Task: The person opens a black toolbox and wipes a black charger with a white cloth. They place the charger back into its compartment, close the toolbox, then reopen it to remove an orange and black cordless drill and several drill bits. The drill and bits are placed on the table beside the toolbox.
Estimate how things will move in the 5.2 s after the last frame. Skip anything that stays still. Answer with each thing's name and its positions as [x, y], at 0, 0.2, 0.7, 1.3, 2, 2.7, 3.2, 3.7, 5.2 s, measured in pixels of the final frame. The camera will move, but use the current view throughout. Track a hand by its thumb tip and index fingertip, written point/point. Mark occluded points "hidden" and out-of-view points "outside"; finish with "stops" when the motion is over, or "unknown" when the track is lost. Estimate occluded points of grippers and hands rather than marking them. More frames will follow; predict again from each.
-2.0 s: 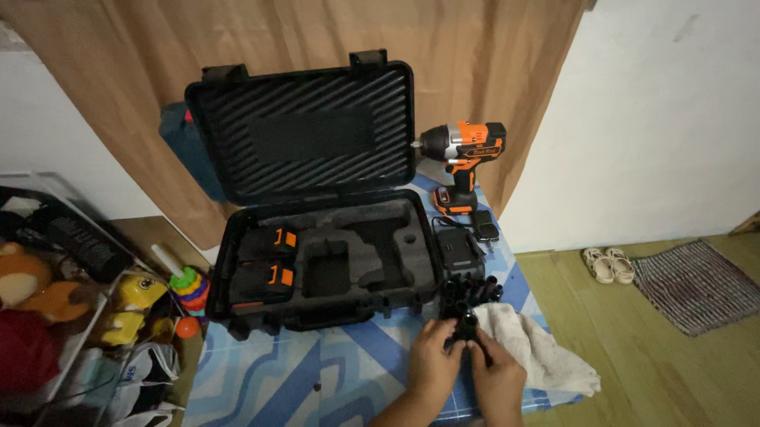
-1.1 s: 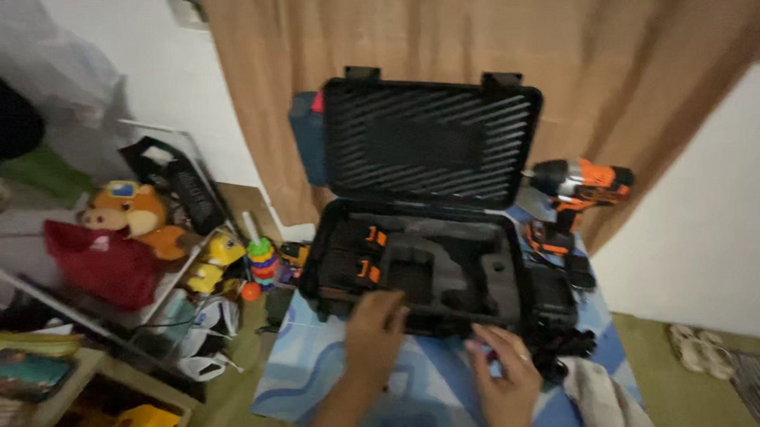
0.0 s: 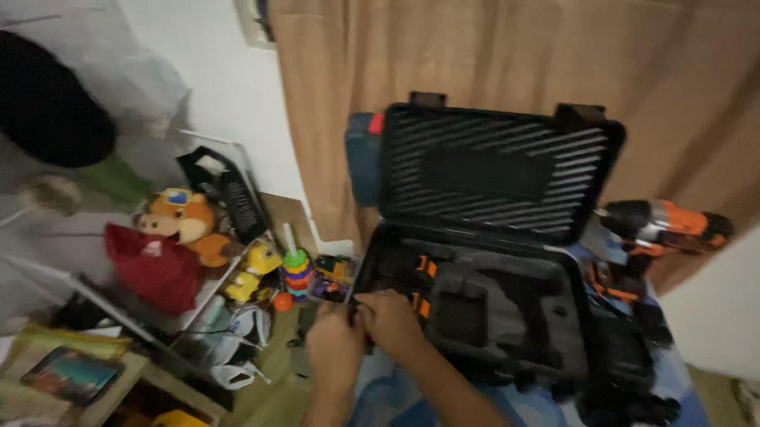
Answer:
small black socket bit: [354, 312] [365, 306] [524, 367] outside outside hidden hidden hidden hidden
small black socket bit: hidden hidden hidden hidden hidden hidden [366, 264] [367, 264] outside
left hand: [357, 312]/[349, 309] [366, 314]/[355, 302] [522, 381]/[518, 359] outside/[606, 420] outside/[598, 415] [425, 318]/[420, 301] [360, 279]/[359, 262] [360, 281]/[364, 272] outside
right hand: [361, 306]/[357, 295] [374, 303]/[384, 279] [530, 368]/[541, 350] outside outside [475, 357]/[475, 342] [378, 260]/[374, 252] [381, 259]/[371, 255] outside

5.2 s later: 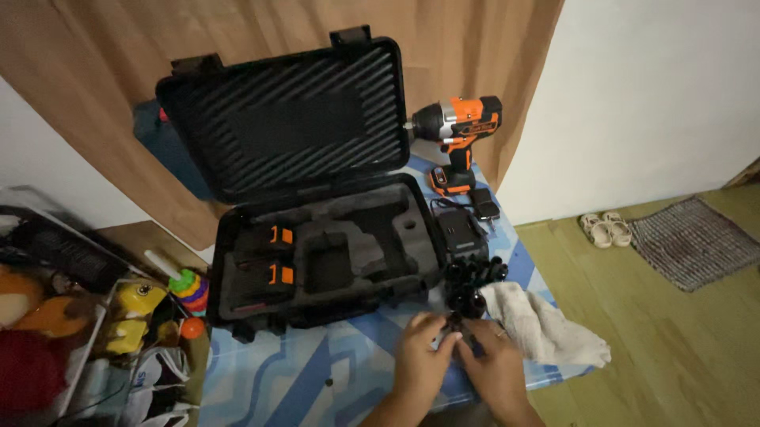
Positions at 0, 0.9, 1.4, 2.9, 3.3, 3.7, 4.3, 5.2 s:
small black socket bit: hidden hidden hidden [209, 221] [225, 208] [359, 289] [437, 321] [437, 316]
left hand: [457, 334]/[446, 317] [463, 332]/[450, 317] [367, 306]/[355, 292] [205, 230]/[201, 217] [230, 227]/[218, 211] [367, 304]/[357, 285] [441, 327]/[433, 313] [444, 317]/[435, 303]
right hand: [460, 341]/[467, 320] [466, 338]/[475, 334] [405, 320]/[413, 312] [213, 214]/[213, 212] [224, 196]/[222, 184] [367, 285]/[363, 270] [482, 332]/[498, 305] [467, 333]/[489, 299]

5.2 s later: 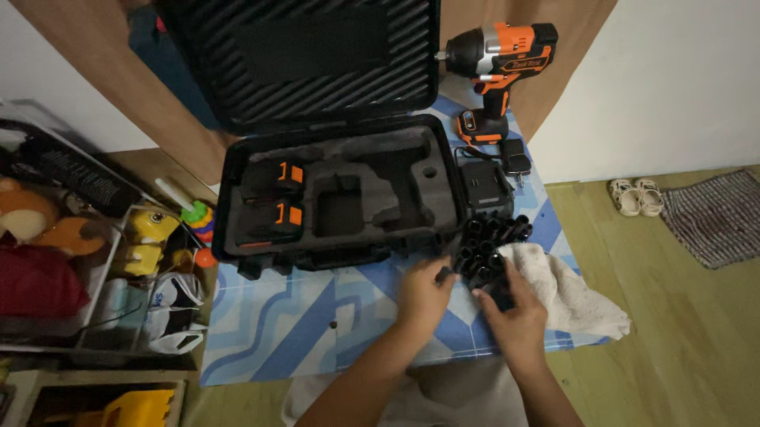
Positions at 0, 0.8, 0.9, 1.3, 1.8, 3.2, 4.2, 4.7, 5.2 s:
small black socket bit: hidden hidden hidden [190, 160] [201, 152] [401, 226] [457, 275] hidden hidden
left hand: [457, 275]/[448, 259] [214, 219]/[199, 201] [196, 209]/[181, 191] [184, 183]/[173, 160] [196, 174]/[200, 171] [413, 256]/[397, 217] [463, 283]/[449, 263] [454, 288]/[441, 261] [303, 239]/[294, 202]
right hand: [480, 293]/[508, 261] [290, 198]/[297, 166] [258, 184]/[263, 155] [201, 161]/[204, 142] [206, 155]/[214, 142] [399, 234]/[401, 212] [473, 289]/[504, 256] [473, 291]/[518, 257] [344, 253]/[368, 193]

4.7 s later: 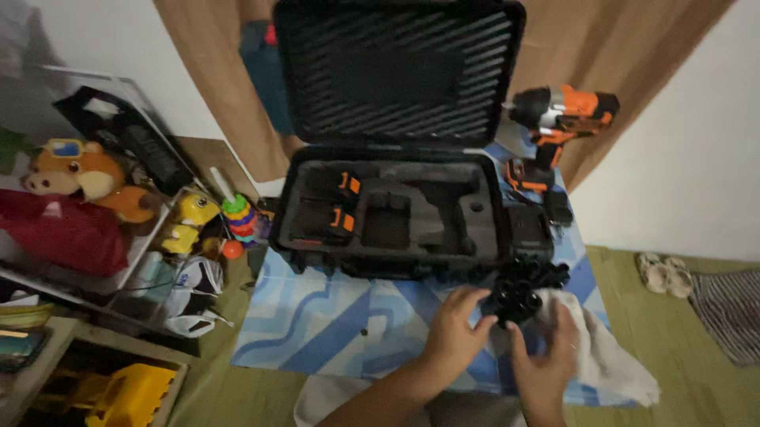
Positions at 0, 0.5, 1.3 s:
left hand: [493, 318]/[485, 290] [367, 246]/[367, 212] [296, 252]/[302, 203]
right hand: [511, 323]/[560, 298] [404, 264]/[438, 214] [318, 254]/[326, 201]

